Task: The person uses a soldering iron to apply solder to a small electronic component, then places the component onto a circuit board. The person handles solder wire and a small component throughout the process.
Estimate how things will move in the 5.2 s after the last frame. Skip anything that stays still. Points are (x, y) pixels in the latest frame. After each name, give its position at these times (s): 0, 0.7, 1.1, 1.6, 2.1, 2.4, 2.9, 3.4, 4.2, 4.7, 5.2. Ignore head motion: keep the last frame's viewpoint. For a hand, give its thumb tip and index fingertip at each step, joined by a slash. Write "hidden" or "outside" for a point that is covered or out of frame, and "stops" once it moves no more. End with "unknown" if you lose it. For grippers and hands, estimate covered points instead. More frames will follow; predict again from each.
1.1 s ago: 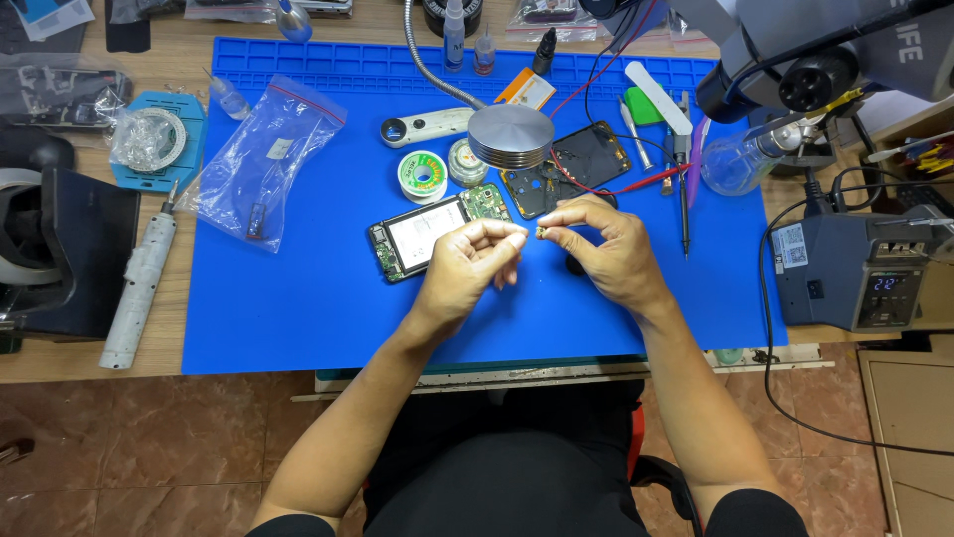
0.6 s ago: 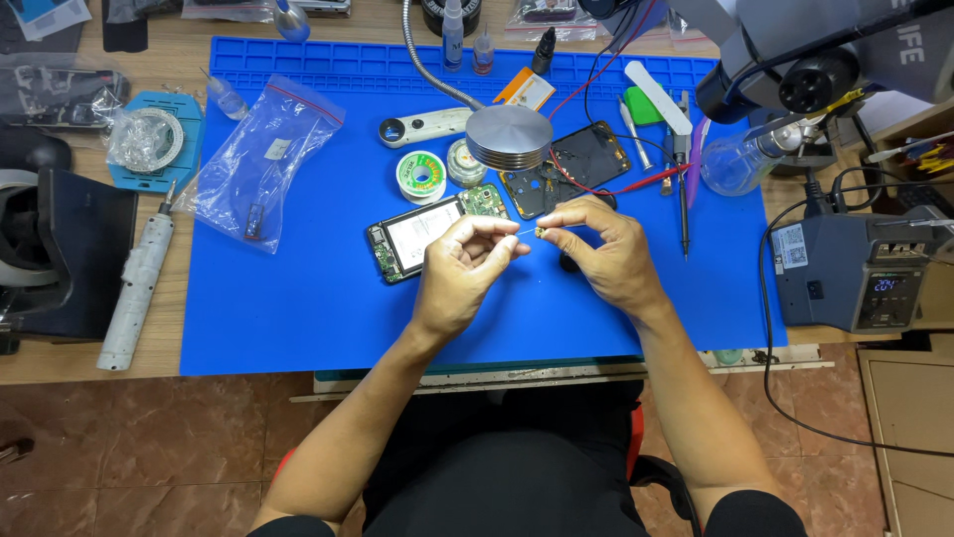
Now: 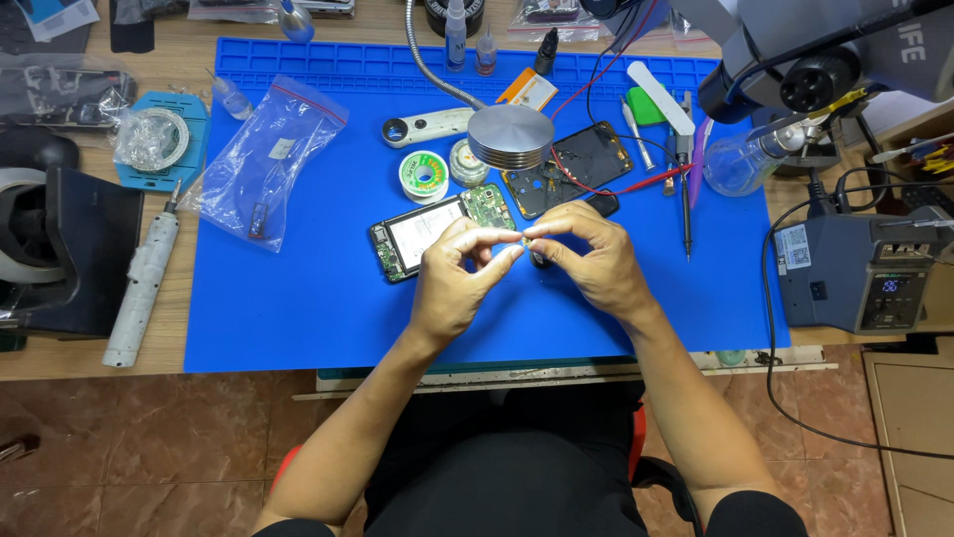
small gold electronic component: (525, 240) (511, 235) (505, 236) (508, 232) (518, 223) (520, 219) (525, 216) (522, 217) (504, 226) (507, 219) (510, 216)
small black spool of thin wire: (541, 258) (529, 262) (502, 291) stops
left hand: (521, 249)/(516, 231) (510, 243)/(503, 228) (505, 243)/(498, 227) (506, 242)/(498, 224) (489, 234)/(486, 228) (480, 234)/(478, 231) (474, 233)/(472, 233) (483, 241)/(470, 215) (489, 231)/(486, 228) (463, 224)/(461, 222) (455, 228)/(465, 208)
right hand: (527, 242)/(529, 236) (521, 279)/(519, 249) (526, 245)/(525, 229) (512, 232)/(513, 226) (519, 222)/(519, 217) (524, 216)/(525, 213) (527, 214)/(527, 211) (524, 215)/(522, 214) (507, 225)/(509, 221) (511, 217)/(511, 214) (513, 214)/(513, 210)

